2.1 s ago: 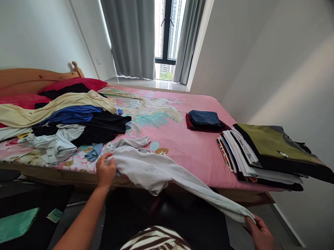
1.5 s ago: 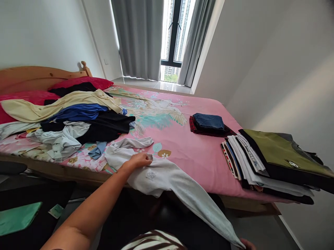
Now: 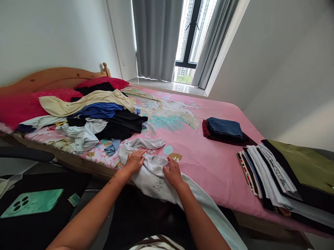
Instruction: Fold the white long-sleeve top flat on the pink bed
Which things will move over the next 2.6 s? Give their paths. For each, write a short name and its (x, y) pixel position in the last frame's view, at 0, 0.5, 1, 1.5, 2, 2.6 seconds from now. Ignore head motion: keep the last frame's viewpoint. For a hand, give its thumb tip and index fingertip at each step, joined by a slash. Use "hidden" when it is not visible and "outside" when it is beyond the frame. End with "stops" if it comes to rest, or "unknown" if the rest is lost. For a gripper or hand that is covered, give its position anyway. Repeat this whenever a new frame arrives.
white long-sleeve top: (157, 182) (154, 182) (157, 179) (171, 175) (177, 134) (177, 107)
left hand: (143, 157)/(148, 151) (146, 158)/(152, 156) (149, 148)/(149, 152) (154, 147)/(150, 146) (162, 92)/(155, 93) outside/(139, 3)
right hand: (167, 167)/(166, 159) (168, 173)/(161, 164) (176, 162)/(174, 161) (192, 152)/(193, 149) (245, 85)/(245, 88) outside/(305, 5)

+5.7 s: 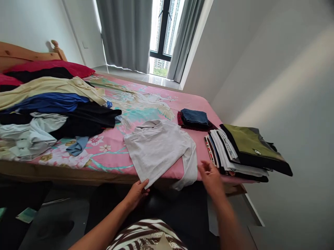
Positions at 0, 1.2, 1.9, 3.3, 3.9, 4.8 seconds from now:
white long-sleeve top: (159, 148) (160, 153) (163, 152) (153, 161) (173, 152) (186, 155)
left hand: (149, 180)/(148, 181) (137, 181)/(136, 183) (140, 185)/(140, 189) (127, 184)/(127, 193) (134, 170)/(134, 165) (153, 188)/(147, 189)

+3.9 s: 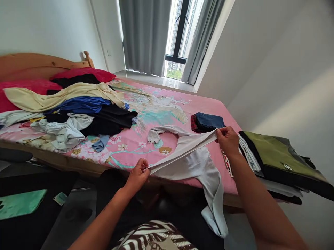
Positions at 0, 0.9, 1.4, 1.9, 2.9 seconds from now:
white long-sleeve top: (189, 156) (203, 161) (234, 164) (200, 142) (168, 149)
left hand: (150, 170)/(150, 165) (169, 191)/(163, 190) (206, 201)/(221, 195) (169, 154)/(168, 157) (134, 164)/(132, 163)
right hand: (216, 129)/(218, 131) (240, 139)/(237, 138) (315, 124)/(318, 118) (224, 91)/(228, 87) (211, 177)/(210, 180)

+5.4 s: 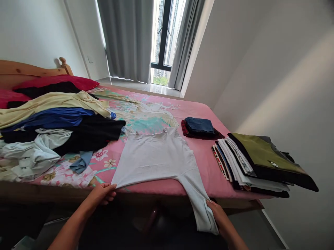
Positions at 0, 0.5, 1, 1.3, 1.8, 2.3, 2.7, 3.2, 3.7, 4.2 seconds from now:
left hand: (118, 183)/(112, 189) (118, 184)/(115, 191) (117, 184)/(116, 192) (119, 185)/(115, 192) (122, 176)/(119, 178) (140, 150)/(139, 145) (139, 143)/(135, 138) (142, 141)/(138, 136) (148, 146)/(144, 140) (148, 146)/(144, 140)
right hand: (205, 198)/(201, 201) (199, 162)/(198, 166) (196, 166)/(196, 174) (196, 191)/(197, 201) (200, 179)/(199, 179) (163, 162)/(163, 153) (163, 161)/(163, 152) (163, 161)/(163, 152) (174, 132)/(176, 132) (162, 147)/(161, 147)

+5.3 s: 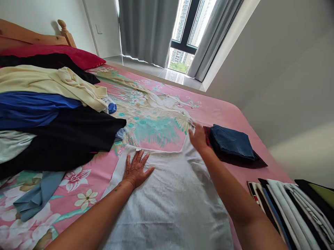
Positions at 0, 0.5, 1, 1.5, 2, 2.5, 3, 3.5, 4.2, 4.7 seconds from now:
white long-sleeve top: (166, 196) (168, 196) (164, 196) (167, 200) (167, 200) (167, 200) (167, 200) (167, 200) (165, 211) (166, 215)
right hand: (190, 131)/(192, 124) (199, 132)/(197, 134) (190, 128)/(192, 125) (204, 178)/(204, 170) (205, 175)/(211, 167) (221, 209)/(228, 194) outside/(242, 247) (219, 246)/(224, 224) outside outside

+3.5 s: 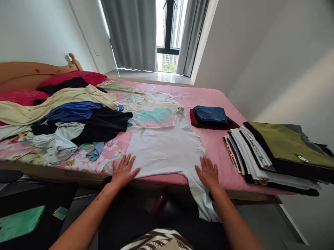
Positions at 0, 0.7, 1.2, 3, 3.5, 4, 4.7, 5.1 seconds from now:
white long-sleeve top: (162, 151) (163, 152) (163, 152) (164, 142) stops
left hand: (138, 167)/(135, 156) (125, 171)/(121, 171) (124, 172)/(121, 169) (133, 147)/(132, 149) (132, 148)/(130, 151) (130, 150)/(130, 152) stops
right hand: (197, 166)/(201, 157) (216, 212)/(215, 210) (225, 230)/(219, 233) (209, 151)/(207, 153) (201, 133)/(202, 134) (198, 120)/(198, 123) (203, 146)/(206, 150) (200, 155)/(202, 159)

